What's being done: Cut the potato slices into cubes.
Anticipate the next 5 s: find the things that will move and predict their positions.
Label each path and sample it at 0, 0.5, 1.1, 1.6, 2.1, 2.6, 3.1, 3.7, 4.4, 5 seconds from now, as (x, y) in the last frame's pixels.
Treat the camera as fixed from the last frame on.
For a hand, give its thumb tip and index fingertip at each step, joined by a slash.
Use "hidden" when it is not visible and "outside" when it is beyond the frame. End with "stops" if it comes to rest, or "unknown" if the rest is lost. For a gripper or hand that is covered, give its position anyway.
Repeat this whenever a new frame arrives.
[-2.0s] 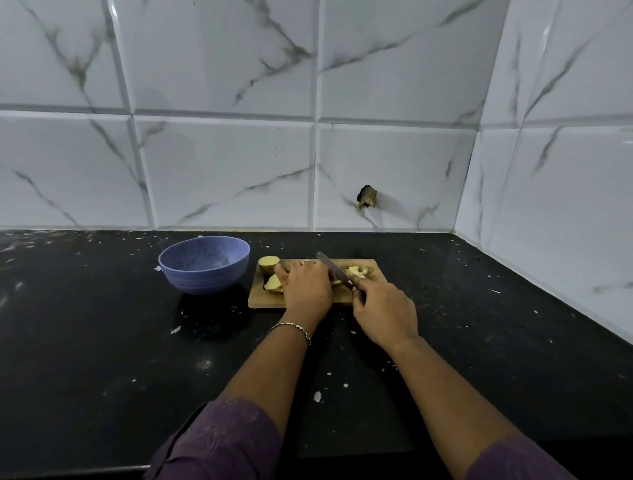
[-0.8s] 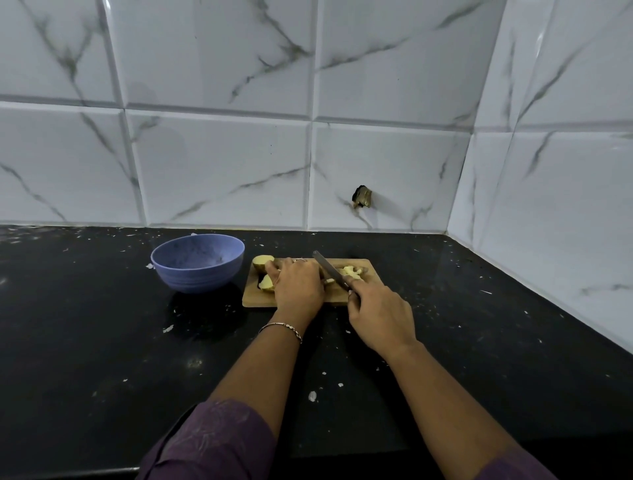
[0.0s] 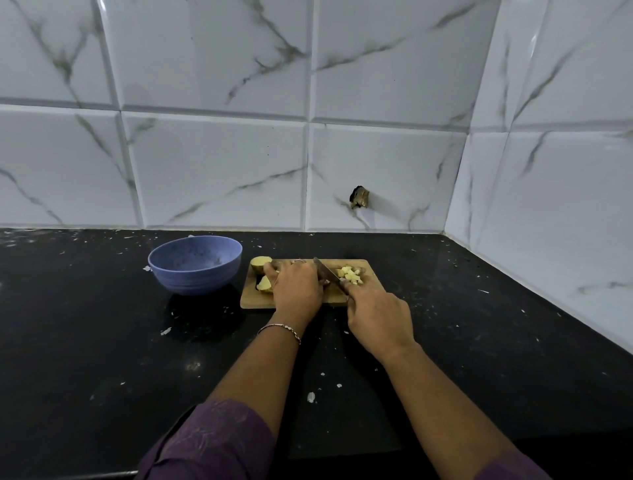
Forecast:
potato strips: hidden hidden hidden (306, 285) (305, 284) (310, 282) (323, 283) stops
left hand: (319, 275)/(314, 277) (314, 275)/(315, 277) (319, 274)/(317, 275) (296, 269)/(303, 261) (308, 285)/(301, 276) (310, 284)/(303, 278) (316, 280)/(314, 276) (313, 277)/(312, 277) stops

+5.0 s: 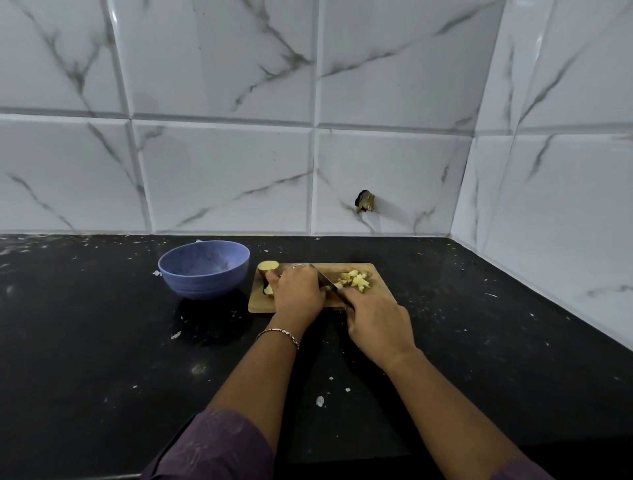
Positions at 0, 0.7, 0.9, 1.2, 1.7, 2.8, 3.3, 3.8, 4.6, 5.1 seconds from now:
left hand: (320, 283)/(316, 282) (313, 279)/(315, 278) (316, 281)/(316, 281) (317, 283)/(314, 283) (308, 272)/(311, 258) (325, 289)/(316, 282) (316, 286)/(308, 281) (310, 278)/(297, 271) (319, 283)/(318, 284) (321, 283)/(309, 290)

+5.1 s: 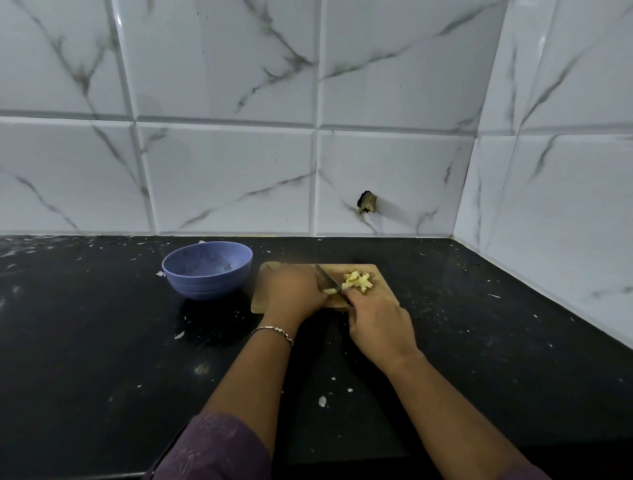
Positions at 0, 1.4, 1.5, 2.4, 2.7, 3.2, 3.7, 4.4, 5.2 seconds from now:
left hand: (324, 284)/(312, 291) (329, 286)/(318, 290) (329, 286)/(319, 288) (326, 286)/(324, 285) (324, 286)/(319, 288) (327, 284)/(320, 286) (323, 281)/(322, 283) (311, 283)/(296, 281) (316, 281)/(316, 281)

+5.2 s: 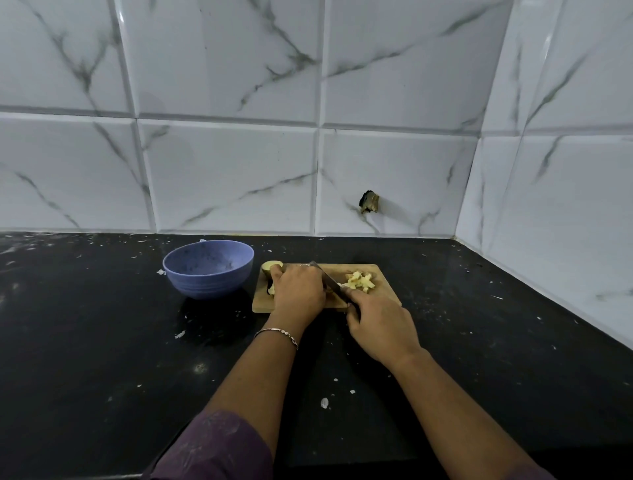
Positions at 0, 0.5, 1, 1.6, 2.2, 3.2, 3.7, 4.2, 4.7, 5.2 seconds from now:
round potato slice: hidden hidden hidden hidden hidden hidden (293, 288) (291, 287) (288, 284) (305, 276)
left hand: (318, 280)/(318, 281) (320, 279)/(318, 281) (323, 281)/(314, 279) (316, 282)/(314, 281) (317, 281)/(312, 280) (317, 281)/(314, 279) (285, 270)/(289, 261) (284, 284)/(287, 271) (285, 287)/(287, 270) (288, 277)/(301, 257)

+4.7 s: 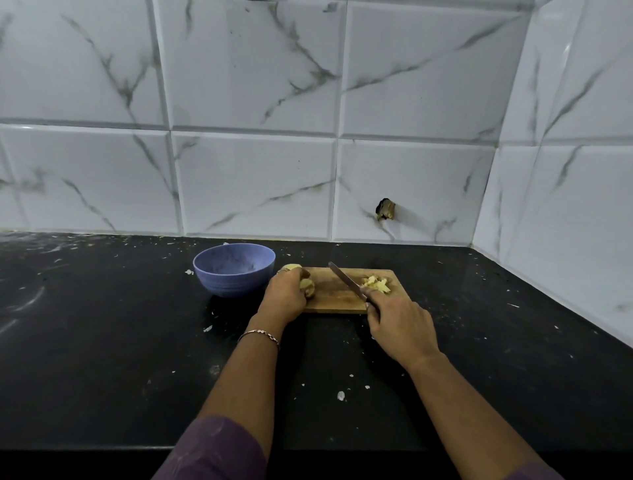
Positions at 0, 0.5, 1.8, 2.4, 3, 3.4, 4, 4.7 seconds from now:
round potato slice: (307, 286) (322, 278) (336, 295) (340, 296) stops
left hand: (304, 288)/(306, 273) (307, 278)/(319, 260) (315, 291)/(311, 281) (331, 292)/(333, 287) (336, 297)/(335, 286) (342, 290)/(331, 290) (333, 291)/(330, 293) (332, 290)/(327, 293)
right hand: (369, 298)/(363, 281) (372, 298)/(367, 279) (371, 301)/(367, 284) (366, 297)/(361, 278) (365, 296)/(360, 276) (366, 297)/(360, 278) (361, 307)/(352, 292) (363, 319)/(353, 294)

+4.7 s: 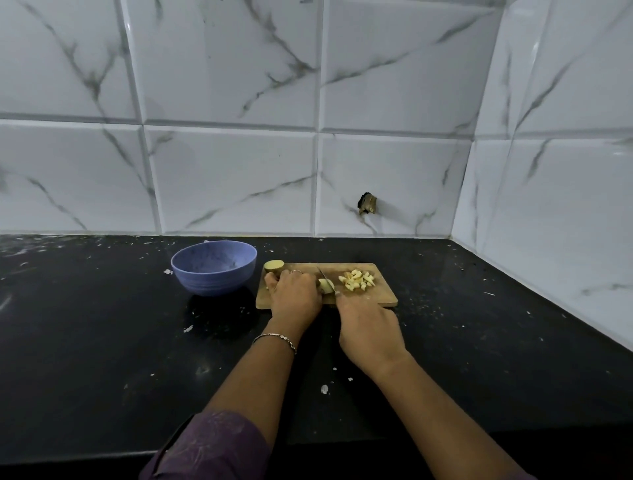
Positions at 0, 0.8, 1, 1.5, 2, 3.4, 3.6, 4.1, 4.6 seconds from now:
kitchen knife: (328, 282) (329, 286) (325, 287) (319, 287) (320, 290) (316, 286) (316, 287) (330, 283) (327, 284)
right hand: (345, 312)/(336, 288) (344, 321)/(342, 280) (342, 321)/(339, 281) (328, 317)/(325, 286) (332, 322)/(326, 285) (329, 321)/(323, 282) (329, 320)/(324, 284) (341, 314)/(341, 279) (335, 313)/(336, 280)

